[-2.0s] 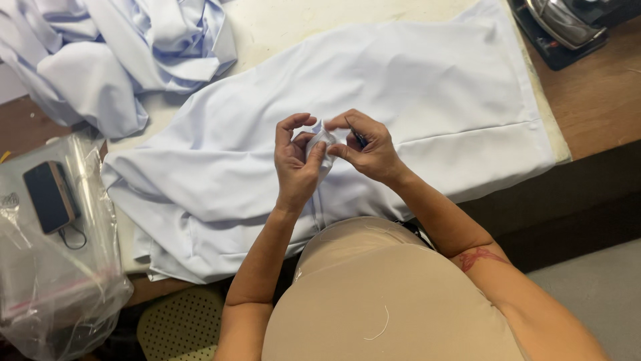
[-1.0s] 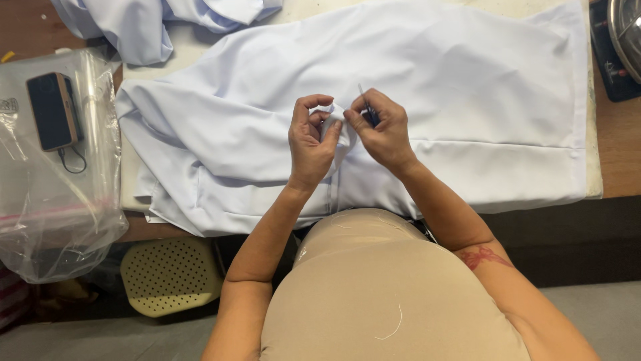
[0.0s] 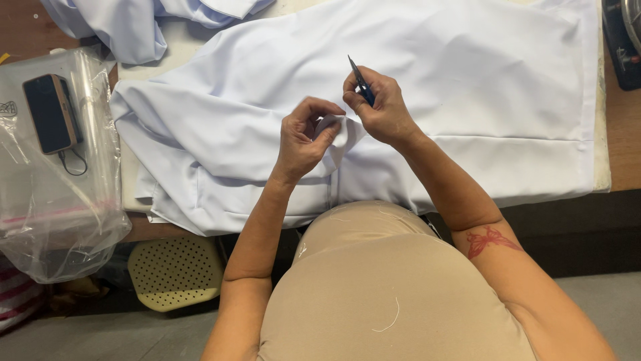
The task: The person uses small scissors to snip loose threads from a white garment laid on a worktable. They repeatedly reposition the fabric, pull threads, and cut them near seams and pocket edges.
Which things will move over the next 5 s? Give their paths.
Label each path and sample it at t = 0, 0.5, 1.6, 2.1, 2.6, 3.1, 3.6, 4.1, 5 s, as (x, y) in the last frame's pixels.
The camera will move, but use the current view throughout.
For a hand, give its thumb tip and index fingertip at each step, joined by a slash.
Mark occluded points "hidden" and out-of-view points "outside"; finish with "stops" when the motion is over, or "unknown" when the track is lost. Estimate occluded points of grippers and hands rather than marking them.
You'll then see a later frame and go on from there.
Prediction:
small blue thread snips: (363, 85) (391, 112) (373, 147) (347, 179) (376, 143) (373, 145) (382, 139) (395, 117) (406, 123)
left hand: (338, 126)/(338, 114) (336, 130)/(342, 111) (309, 141)/(300, 105) (338, 146)/(329, 122) (345, 144)/(346, 130) (347, 142)/(348, 126) (347, 141)/(349, 125) (355, 139)/(353, 125) (280, 94)/(287, 93)
right hand: (349, 96)/(351, 99) (363, 109)/(364, 115) (355, 138)/(361, 135) (350, 165)/(340, 160) (362, 141)/(370, 138) (356, 143)/(363, 142) (361, 140)/(369, 126) (381, 111)/(383, 122) (390, 120)/(391, 129)

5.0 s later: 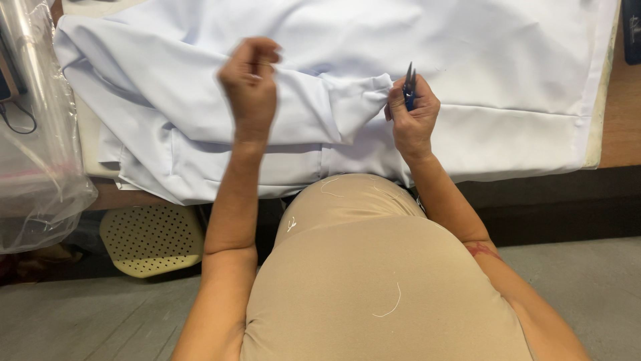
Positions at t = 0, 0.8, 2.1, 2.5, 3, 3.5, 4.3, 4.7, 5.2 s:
small blue thread snips: (410, 90) (400, 98) (401, 85) (412, 92) (501, 99) (443, 112) (443, 72) (462, 106) (425, 128)
left hand: (266, 46)/(275, 45) (351, 107)/(349, 77) (338, 83)/(344, 78) (349, 94)/(353, 69) (342, 90)/(350, 71) (341, 85)/(350, 81) (388, 119)/(400, 111) (392, 120)/(404, 104) (394, 130)/(408, 117)
right hand: (393, 85)/(391, 96) (378, 96)/(381, 94) (367, 87)/(368, 90) (384, 91)/(385, 98) (463, 113)/(463, 124) (416, 127)/(420, 135) (414, 84)/(408, 100) (449, 92)/(448, 98) (411, 126)/(417, 126)

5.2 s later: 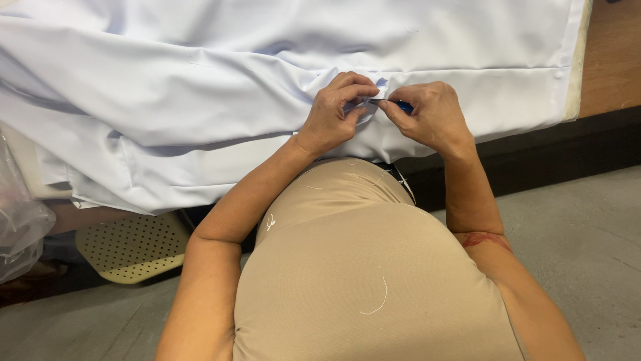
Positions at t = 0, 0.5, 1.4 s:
white garment: (301, 60) (296, 59) (282, 48)
small blue thread snips: (397, 104) (419, 73) (360, 69)
left hand: (365, 110)/(377, 95) (312, 79)/(296, 31) (332, 83)/(325, 73)
right hand: (382, 104)/(388, 103) (401, 75)/(403, 73) (332, 70)/(340, 74)

